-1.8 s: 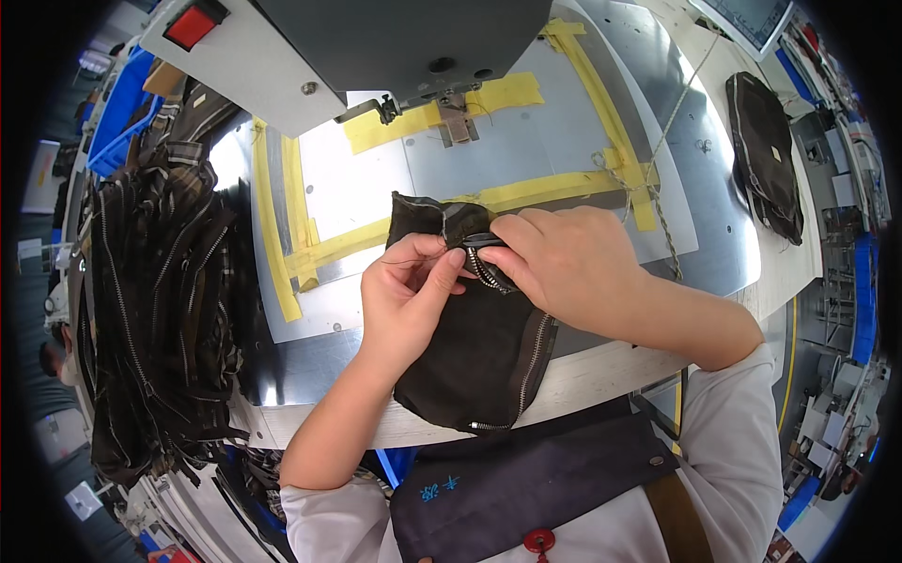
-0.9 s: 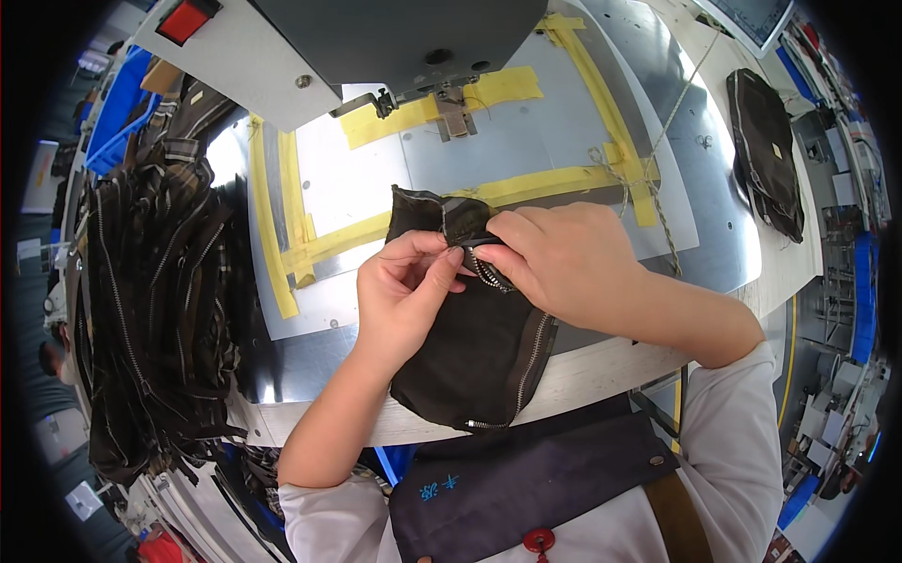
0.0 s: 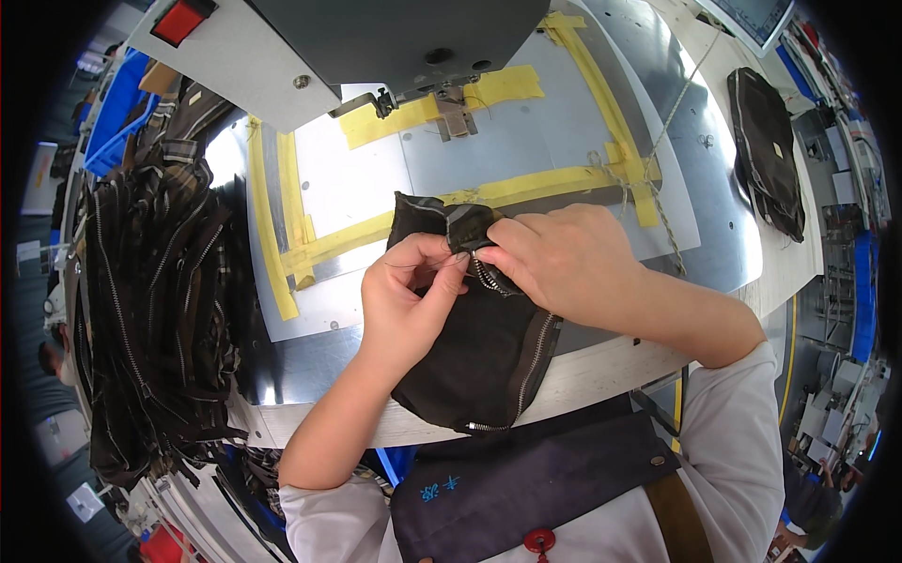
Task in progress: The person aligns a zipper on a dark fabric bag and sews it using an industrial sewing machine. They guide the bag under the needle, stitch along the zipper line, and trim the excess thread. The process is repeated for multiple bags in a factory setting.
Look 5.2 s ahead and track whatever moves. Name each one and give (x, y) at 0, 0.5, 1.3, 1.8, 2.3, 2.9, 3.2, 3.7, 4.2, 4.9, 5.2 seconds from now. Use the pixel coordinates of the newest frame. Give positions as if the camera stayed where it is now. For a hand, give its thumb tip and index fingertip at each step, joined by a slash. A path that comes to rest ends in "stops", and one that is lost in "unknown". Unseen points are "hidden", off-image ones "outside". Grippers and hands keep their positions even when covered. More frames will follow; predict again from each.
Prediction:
dark fabric zipper bag: (475, 331) (476, 332) (479, 333) (482, 333) (475, 332) (478, 332) (477, 333) (476, 332) (478, 335) (454, 333) (481, 344)
green and black thread snips: (488, 243) (494, 242) (501, 244) (487, 239) (493, 245) (490, 243) (491, 249) (491, 246) (483, 249) (497, 239) (504, 235)
left hand: (459, 261)/(460, 253) (468, 263)/(465, 247) (469, 268)/(454, 262) (458, 258)/(454, 247) (461, 262)/(458, 252) (471, 261)/(461, 260) (461, 259)/(463, 252) (459, 261)/(463, 254) (458, 266)/(462, 264) (388, 229)/(379, 208) (447, 227)/(443, 212)
right hand: (493, 264)/(515, 251) (495, 262)/(525, 244) (506, 265)/(531, 250) (489, 256)/(516, 244) (496, 264)/(522, 246) (504, 262)/(528, 247) (498, 265)/(529, 250) (497, 264)/(526, 252) (491, 270)/(520, 253) (468, 262)/(467, 224) (503, 235)/(490, 207)

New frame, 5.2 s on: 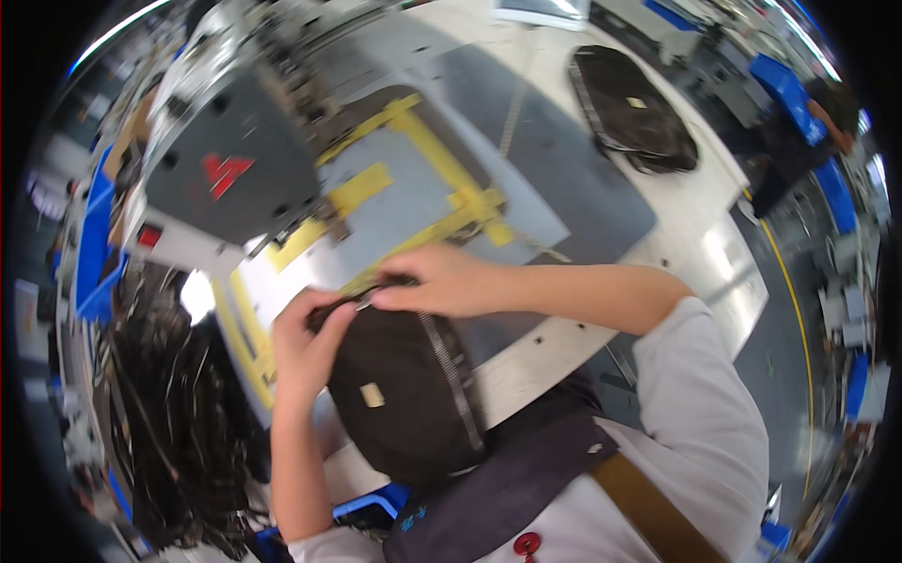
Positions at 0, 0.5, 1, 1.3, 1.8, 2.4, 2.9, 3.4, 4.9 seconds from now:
dark fabric zipper bag: (402, 387) (412, 379) (410, 377) (410, 378) (409, 380) (411, 379) (411, 379) (414, 378) (418, 376)
green and black thread snips: (388, 302) (392, 294) (396, 292) (392, 293) (402, 286) (401, 285) (399, 287) (402, 281) (405, 280)
left hand: (347, 310)/(343, 301) (367, 307)/(372, 307) (371, 308)/(375, 311) (370, 307)/(376, 311) (372, 306)/(377, 308) (370, 302)/(375, 307) stops
right hand: (379, 303)/(375, 285) (391, 310)/(400, 282) (398, 306)/(407, 282) (396, 311)/(404, 284) (389, 316)/(389, 294) (397, 302)/(406, 279) (395, 304)/(401, 282) (384, 306)/(390, 280) (391, 325)/(386, 295)

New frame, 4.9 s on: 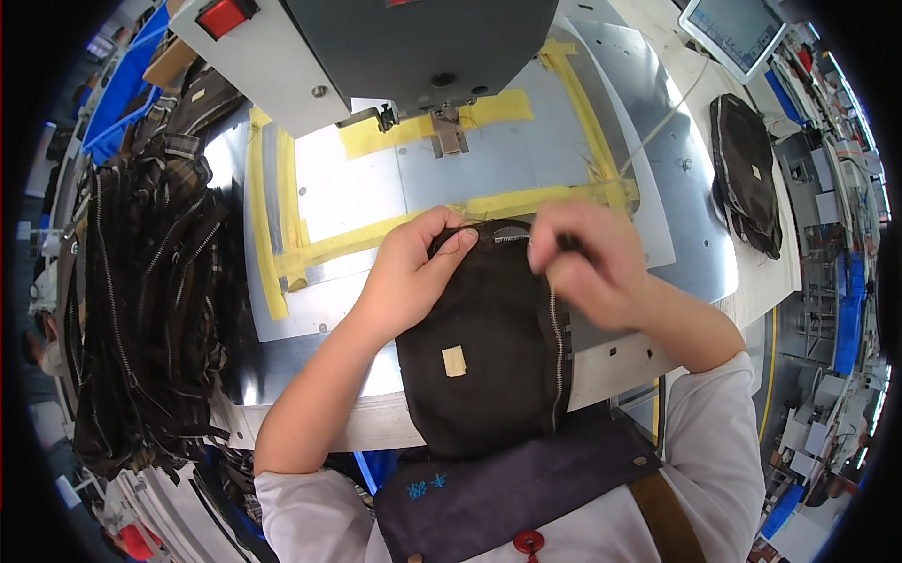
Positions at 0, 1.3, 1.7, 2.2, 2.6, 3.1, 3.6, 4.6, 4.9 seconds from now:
green and black thread snips: (567, 243) (501, 230) (498, 234) (497, 238) (498, 237) (500, 238) (501, 238) (496, 245) (512, 247)
left hand: (470, 236)/(464, 242) (468, 243)/(465, 241) (471, 249)/(466, 247) (472, 253)/(468, 251) (472, 254)/(470, 251) (469, 252)/(465, 249) (470, 254)/(465, 251) stops
right hand: (529, 289)/(527, 248) (495, 247)/(515, 231) (495, 253)/(513, 238) (495, 254)/(517, 240) (497, 256)/(523, 248) (497, 256)/(522, 242) (496, 254)/(519, 238) (500, 262)/(515, 245) (498, 256)/(508, 239)

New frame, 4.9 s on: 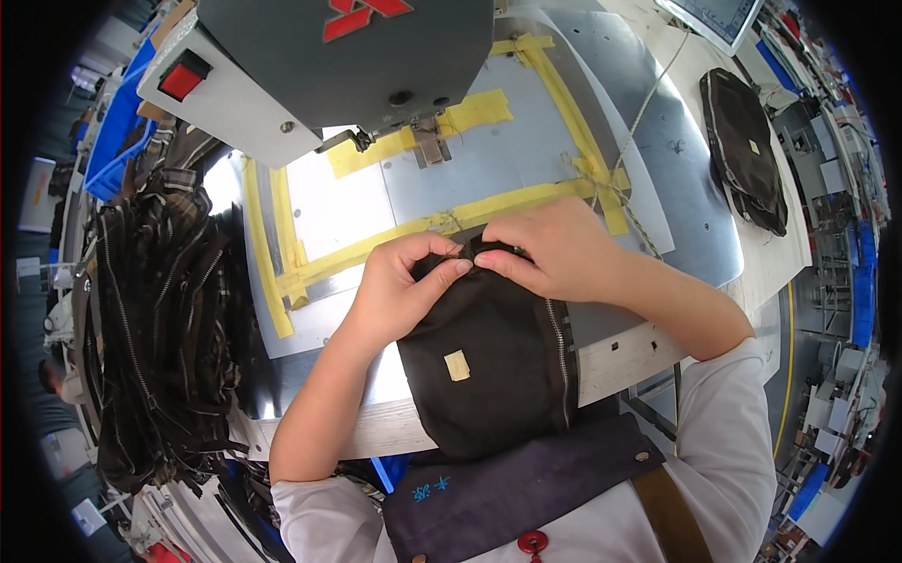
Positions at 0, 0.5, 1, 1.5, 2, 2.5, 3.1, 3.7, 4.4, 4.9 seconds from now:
dark fabric zipper bag: (488, 348) (487, 347) (492, 345) (485, 343) (491, 343) (492, 340) (495, 347) (486, 332) (459, 330) (496, 350)
green and black thread snips: (503, 249) (508, 234) (525, 209) (528, 235) (567, 160) (519, 240) (572, 134) (605, 163) (592, 184) (687, 196)
left hand: (463, 265)/(459, 264) (478, 264)/(440, 260) (463, 263)/(451, 269) (457, 245)/(443, 225) (459, 249)/(443, 233) (460, 247)/(447, 233) (466, 254)/(454, 233) (443, 245)/(431, 218) (411, 243)/(398, 214) (486, 249)/(477, 202)
right hand: (487, 259)/(497, 241) (486, 252)/(483, 232) (486, 226)/(491, 223) (484, 242)/(487, 209) (531, 170)/(538, 160) (517, 227)/(509, 209) (555, 158)/(560, 135) (665, 38)/(666, 32) (578, 190)/(568, 166) (555, 228)/(529, 223)

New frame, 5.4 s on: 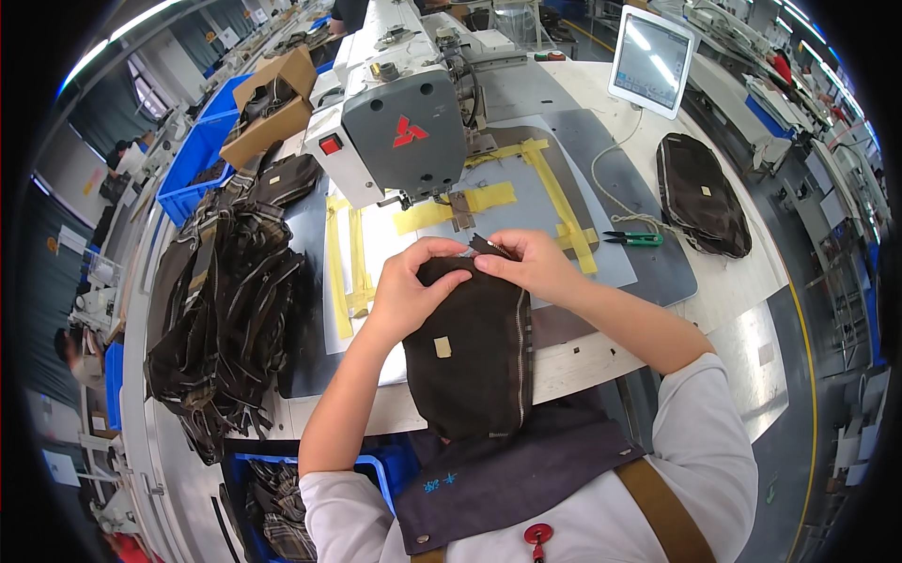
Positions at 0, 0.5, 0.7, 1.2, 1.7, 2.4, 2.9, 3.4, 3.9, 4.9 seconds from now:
dark fabric zipper bag: (468, 345) (464, 340) (463, 339) (452, 339) stops
left hand: (464, 277)/(457, 251) (454, 271)/(454, 262) (453, 266)/(453, 259) (449, 269)/(446, 264) (451, 270)/(442, 254) (450, 278)/(449, 268) stops
right hand: (478, 262)/(480, 266) (466, 252)/(466, 258) (466, 256)/(468, 258) (479, 258)/(477, 252) (463, 258)/(469, 255) (463, 253)/(469, 256) (461, 267)/(461, 268) stops

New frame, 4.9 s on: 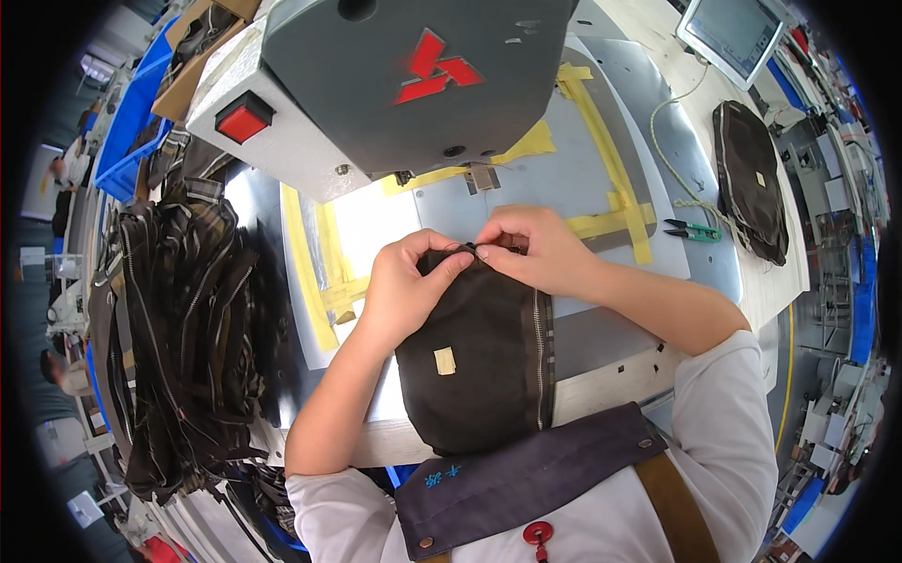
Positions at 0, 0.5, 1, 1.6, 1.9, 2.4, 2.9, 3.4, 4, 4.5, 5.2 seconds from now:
dark fabric zipper bag: (475, 353) (475, 351) (474, 351) (477, 351) (476, 350) (479, 347) (489, 340) (503, 315) (500, 293) stops
left hand: (464, 261)/(455, 254) (469, 259)/(462, 251) (462, 251)/(455, 245) (464, 249)/(459, 243) (462, 247)/(456, 241) (459, 242)/(452, 236) (463, 233)/(456, 230) (466, 205)/(452, 198) (462, 181)/(454, 167) (462, 183)/(453, 168) (440, 177)/(438, 170)
right hand: (481, 255)/(485, 252) (483, 243)/(487, 246) (482, 258)/(490, 245) (487, 253)/(488, 242) (485, 253)/(486, 241) (485, 248)/(490, 236) (496, 234)/(501, 223) (500, 195)/(508, 188) (504, 181)/(492, 172) (498, 191)/(493, 185) (502, 199)/(475, 191)

